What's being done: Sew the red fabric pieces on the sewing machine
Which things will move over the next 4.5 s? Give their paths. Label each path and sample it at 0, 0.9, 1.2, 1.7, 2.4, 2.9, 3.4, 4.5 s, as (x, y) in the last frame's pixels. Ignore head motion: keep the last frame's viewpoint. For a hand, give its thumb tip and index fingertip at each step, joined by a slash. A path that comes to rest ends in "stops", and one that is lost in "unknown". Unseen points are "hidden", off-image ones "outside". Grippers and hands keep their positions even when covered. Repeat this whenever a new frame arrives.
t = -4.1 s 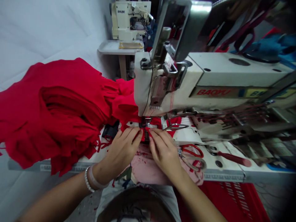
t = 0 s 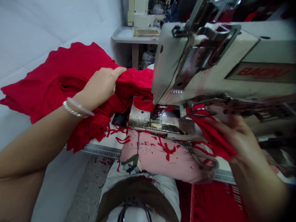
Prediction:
red fabric piece: (134, 83) (134, 101) (134, 107) (138, 102) (136, 101) (136, 101) (136, 101) (132, 99)
red fabric piece: (213, 134) (192, 124) (189, 128) (193, 124) (189, 125) (189, 125) (191, 126) (184, 117)
right hand: (204, 115)/(204, 113) (197, 151)/(194, 148) (200, 170)/(203, 176) (168, 133)/(162, 126) (161, 133)/(157, 123) (163, 133)/(158, 122) (161, 125)/(156, 118) (175, 135)/(173, 130)

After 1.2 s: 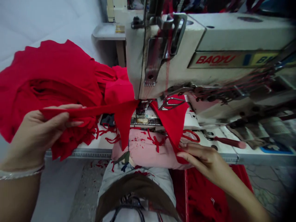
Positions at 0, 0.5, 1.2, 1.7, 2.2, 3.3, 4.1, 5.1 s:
red fabric piece: (118, 105) (120, 99) (120, 99) (121, 99) (120, 99) (116, 97) (120, 97) (120, 97)
red fabric piece: (172, 120) (174, 116) (171, 117) (171, 117) (173, 117) (164, 110) (168, 112) (168, 111)
left hand: (70, 112)/(75, 106) (140, 117)/(144, 115) (134, 128)/(139, 117) (133, 126)/(140, 117) (133, 124)/(140, 117) (78, 109)/(82, 111) (135, 126)/(140, 117) (134, 123)/(139, 115)
right hand: (184, 157)/(187, 161) (152, 126)/(147, 121) (147, 128)/(143, 119) (148, 127)/(143, 118) (146, 120)/(142, 114) (158, 127)/(156, 123) (148, 125)/(143, 119) (145, 121)/(142, 112)

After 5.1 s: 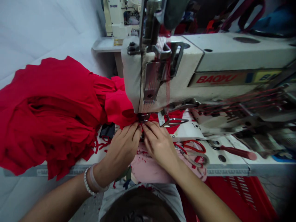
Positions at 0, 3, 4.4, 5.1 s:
red fabric piece: hidden (116, 100) hidden (120, 110)
red fabric piece: hidden (189, 137) (180, 135) (176, 131)
left hand: (135, 137)/(139, 128) (109, 114)/(111, 103) unknown
right hand: (146, 134)/(142, 125) (185, 117)/(178, 119) (213, 159)/(204, 153) (148, 140)/(144, 129)

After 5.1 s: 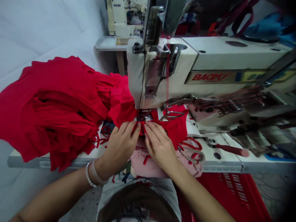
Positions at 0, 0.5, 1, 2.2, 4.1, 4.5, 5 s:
red fabric piece: (122, 106) (123, 107) (123, 110) (114, 110) hidden (127, 121) (121, 112)
red fabric piece: (174, 127) (173, 126) (175, 124) hidden (194, 128) (157, 124) (157, 121)
left hand: (134, 133)/(139, 124) (135, 135)/(140, 125) (133, 132)/(140, 123) (96, 115)/(95, 114) unknown

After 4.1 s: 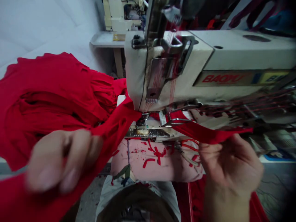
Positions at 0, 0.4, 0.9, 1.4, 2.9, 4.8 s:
red fabric piece: hidden (126, 124) (119, 114) (117, 113) (117, 110) (118, 106)
red fabric piece: (197, 131) (158, 128) (157, 124) (157, 123) (156, 120) hidden
right hand: (226, 131)/(230, 130) (144, 143)/(137, 136) (151, 140)/(148, 131) (148, 138)/(144, 129) (146, 132)/(141, 125) unknown

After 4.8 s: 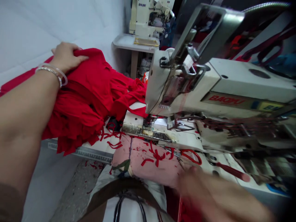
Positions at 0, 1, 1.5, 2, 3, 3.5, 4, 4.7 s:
red fabric piece: hidden (133, 88) (131, 116) (130, 118) (131, 108) stops
red fabric piece: hidden hidden (180, 133) (183, 141) (181, 136) (182, 135) (182, 134) (176, 137)
left hand: (93, 56)/(79, 50) (121, 83)/(130, 82) (124, 145)/(126, 141) (85, 121)/(93, 110) (140, 137)/(147, 128) (139, 134)/(147, 127) (138, 132)/(147, 128) (124, 133)/(121, 131)

